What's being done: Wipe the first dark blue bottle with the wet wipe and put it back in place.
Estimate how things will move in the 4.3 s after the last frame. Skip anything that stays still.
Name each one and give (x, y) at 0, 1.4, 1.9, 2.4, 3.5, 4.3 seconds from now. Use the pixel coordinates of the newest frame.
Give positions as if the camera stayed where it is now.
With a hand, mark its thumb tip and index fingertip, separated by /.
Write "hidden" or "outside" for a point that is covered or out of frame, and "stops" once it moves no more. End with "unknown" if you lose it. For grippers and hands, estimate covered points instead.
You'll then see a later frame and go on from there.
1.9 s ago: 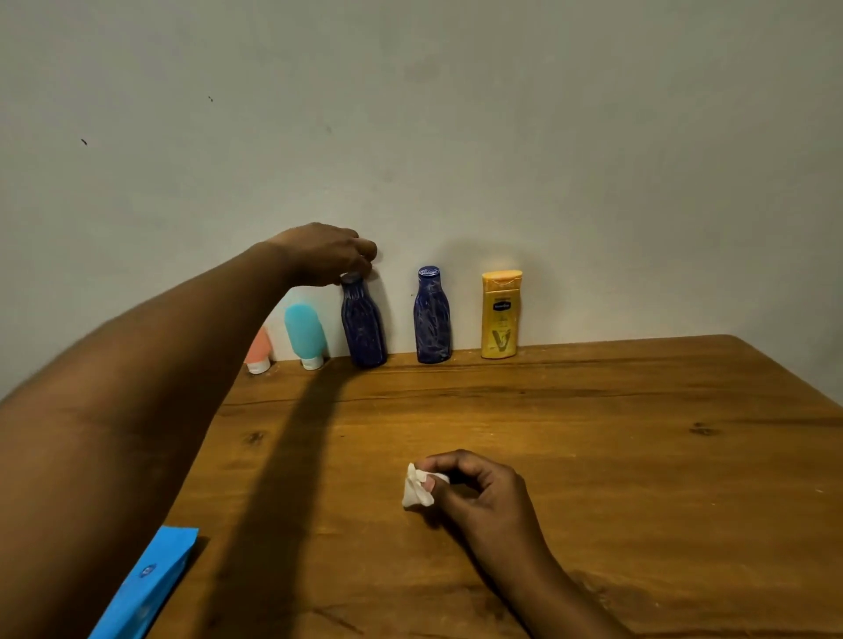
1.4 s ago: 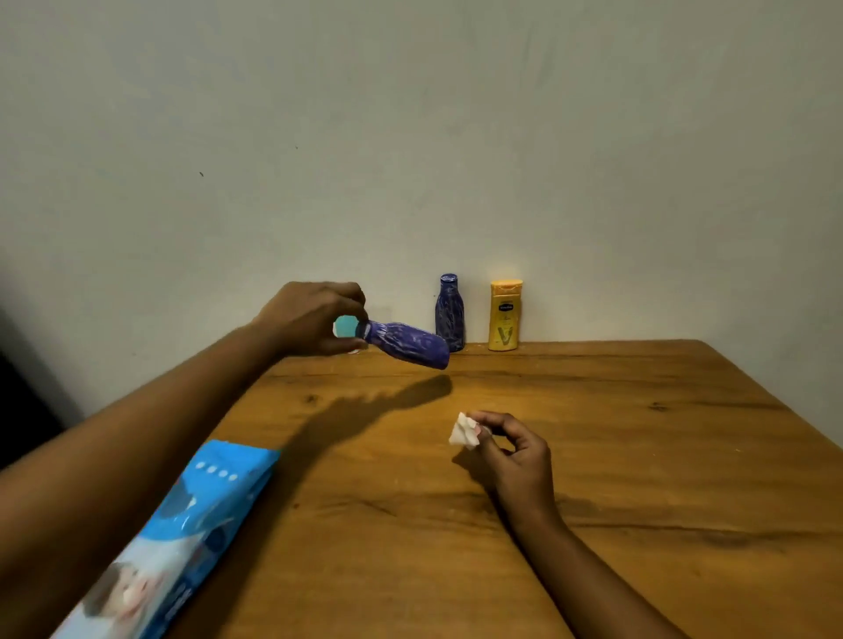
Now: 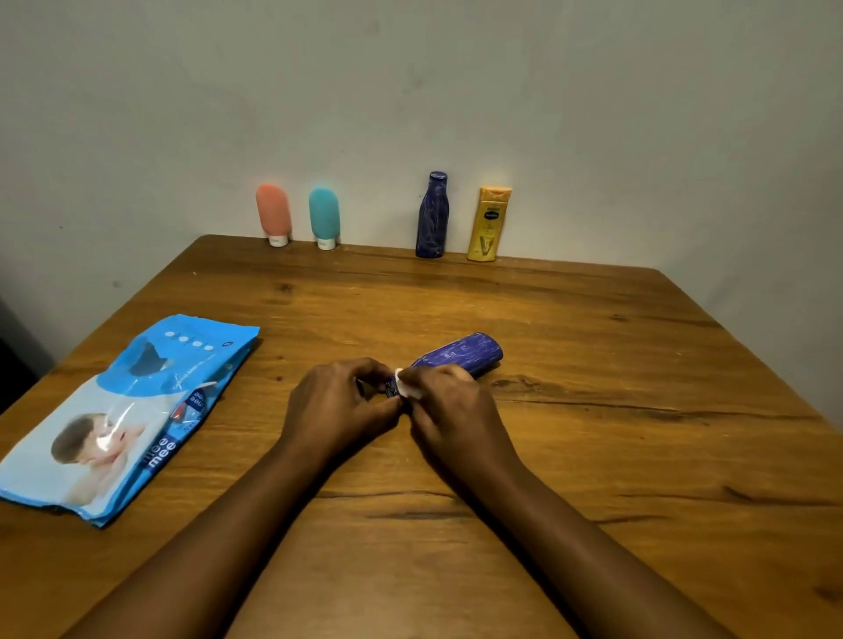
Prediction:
white wet wipe: (404, 383) (484, 353) (491, 349) (421, 371) hidden (453, 348)
right hand: (411, 397)/(399, 367) (488, 363)/(478, 345) (497, 360)/(487, 341) (426, 390)/(417, 370) (406, 391)/(395, 367) (461, 374)/(451, 341)

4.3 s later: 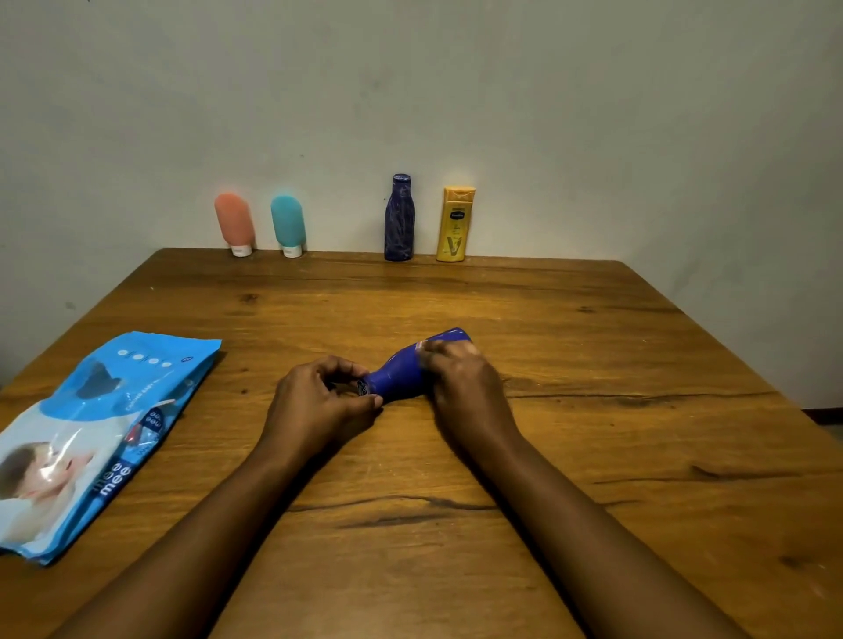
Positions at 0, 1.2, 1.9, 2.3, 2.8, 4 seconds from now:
white wet wipe: (421, 348) (437, 339) (423, 373) (417, 377) (456, 351) (415, 346)
left hand: (380, 404)/(369, 373) (383, 401)/(373, 368) (386, 398)/(373, 357) (398, 401)/(372, 356) (380, 399)/(371, 359) (379, 410)/(371, 370)
right hand: (432, 374)/(419, 342) (442, 359)/(436, 335) (420, 359)/(409, 339) (415, 358)/(403, 340) (463, 339)/(454, 317) (425, 371)/(412, 338)

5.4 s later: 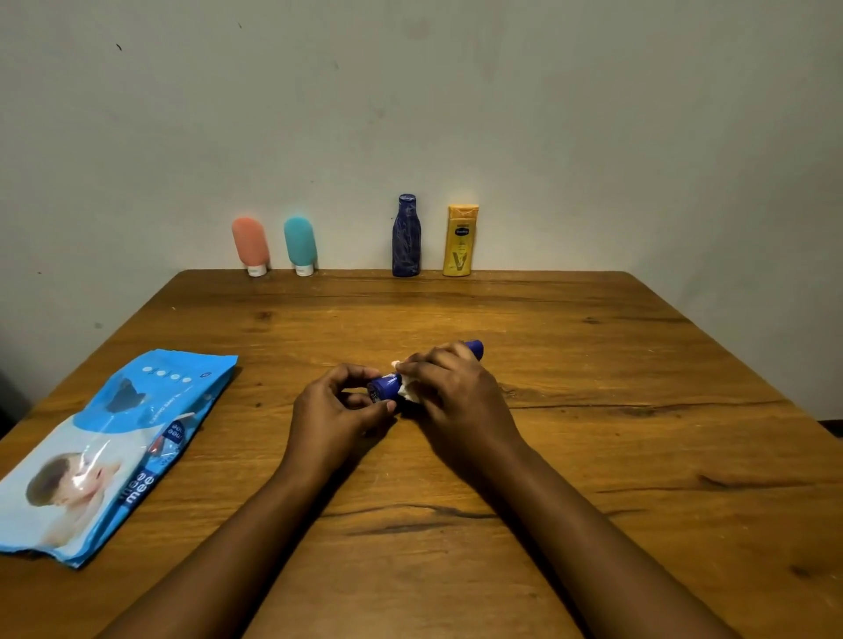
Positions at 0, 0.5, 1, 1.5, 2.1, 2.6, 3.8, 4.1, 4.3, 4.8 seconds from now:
dark blue bottle: (421, 372) (431, 372) (423, 372) (416, 378) (421, 380) (431, 388) (437, 380) (426, 386) (437, 379) (432, 380)
white wet wipe: (403, 383) (391, 392) (398, 384) (429, 371) (466, 362) (480, 350) (391, 389) (473, 357) (399, 389) (407, 397)
left hand: (393, 412)/(383, 378) (400, 412)/(391, 375) (395, 409)/(386, 373) (392, 415)/(383, 375) (386, 417)/(381, 379) (394, 426)/(381, 380) (394, 421)/(388, 395) stops
right hand: (403, 393)/(398, 360) (394, 398)/(383, 369) (403, 385)/(395, 368) (437, 367)/(426, 347) (473, 364)/(464, 349) (489, 355)/(480, 337) (397, 409)/(387, 389) (479, 361)/(472, 349) (403, 407)/(394, 393) (410, 400)/(404, 385)

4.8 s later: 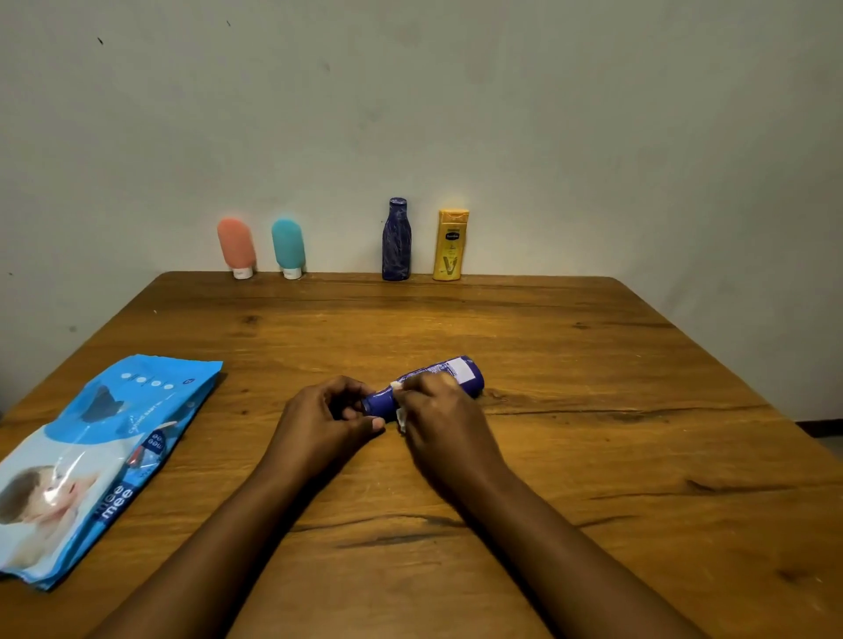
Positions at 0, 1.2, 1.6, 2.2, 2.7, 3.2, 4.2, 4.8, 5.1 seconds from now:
white wet wipe: (399, 403) (449, 371) (469, 363) (470, 370) (462, 370) (457, 371) (429, 380) (440, 380) (441, 373)
left hand: (383, 425)/(379, 396) (383, 428)/(376, 389) (384, 431)/(379, 391) (384, 430)/(377, 391) (388, 433)/(382, 400) (393, 418)/(378, 387) (389, 422)/(380, 379) stops
right hand: (402, 406)/(395, 391) (455, 372)/(448, 345) (475, 358)/(469, 338) (477, 361)/(471, 345) (465, 369)/(460, 356) (464, 367)/(457, 353) (433, 380)/(426, 353) (444, 376)/(433, 353) (447, 374)/(438, 346)

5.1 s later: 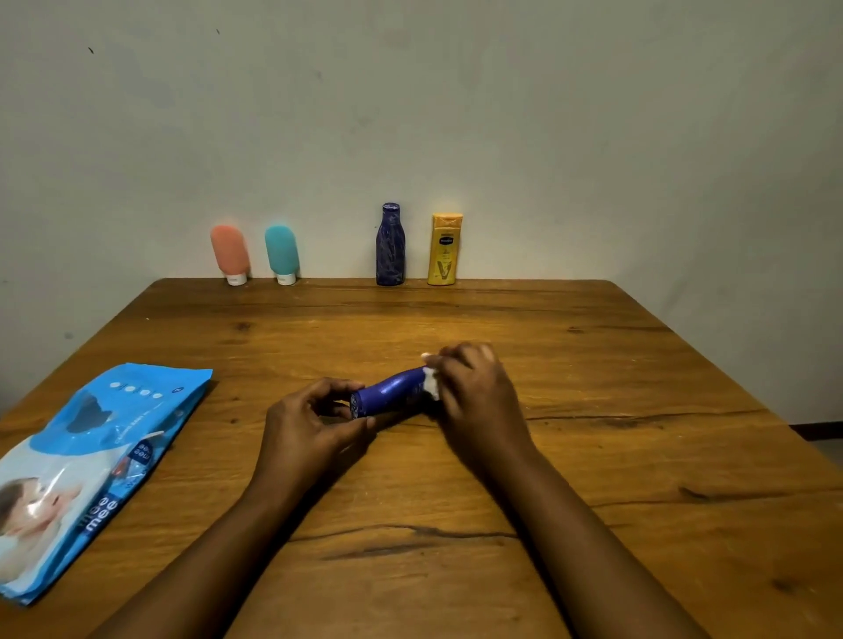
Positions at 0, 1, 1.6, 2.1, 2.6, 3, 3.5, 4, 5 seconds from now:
dark blue bottle: (400, 390) (411, 385) (403, 386) (405, 396) (398, 396) (398, 377) (396, 402) (398, 409) (397, 409)
white wet wipe: (431, 379) (477, 341) (385, 373) (420, 361) (407, 390) (485, 361) (502, 355) (418, 316) (449, 333)
left hand: (372, 429)/(363, 387) (367, 426)/(360, 386) (372, 429)/(365, 391) (376, 429)/(375, 390) (373, 425)/(374, 391) (363, 417)/(357, 372) (403, 354)/(397, 304) (402, 396)/(395, 362) (397, 399)/(384, 360)
right hand: (436, 381)/(427, 353) (484, 355)/(479, 317) (396, 409)/(385, 369) (434, 384)/(421, 352) (418, 395)/(403, 366) (489, 364)/(483, 342) (509, 359)/(507, 331) (426, 307)/(398, 284) (447, 315)/(434, 305)

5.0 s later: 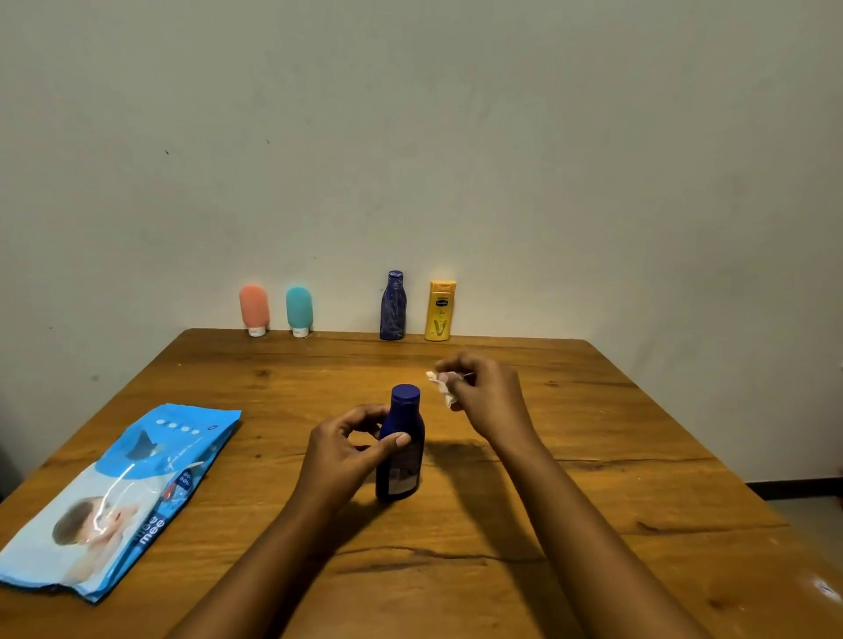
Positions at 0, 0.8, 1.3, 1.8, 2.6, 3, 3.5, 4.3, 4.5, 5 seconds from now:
dark blue bottle: (400, 447) (400, 451) (407, 447) (411, 446) (409, 456) (410, 454) (411, 453) (410, 452) (410, 453) (377, 447)
white wet wipe: (444, 385) (409, 404) (419, 380) (432, 388) (417, 382) (428, 388) (448, 393) (430, 405) (439, 379) (447, 410)
left hand: (401, 438)/(391, 406) (409, 443)/(399, 419) (402, 438)/(401, 402) (425, 441)/(394, 390) (412, 437)/(401, 398) (416, 436)/(405, 399) (412, 432)/(404, 399) (412, 434)/(407, 401) (410, 433)/(403, 399) (359, 429)/(352, 407)
right hand: (442, 370)/(432, 362) (412, 412)/(408, 396) (425, 378)/(417, 366) (425, 388)/(425, 383) (421, 383)/(414, 377) (429, 383)/(421, 377) (454, 390)/(451, 383) (436, 421)/(429, 405) (442, 391)/(438, 376) (446, 403)/(444, 399)

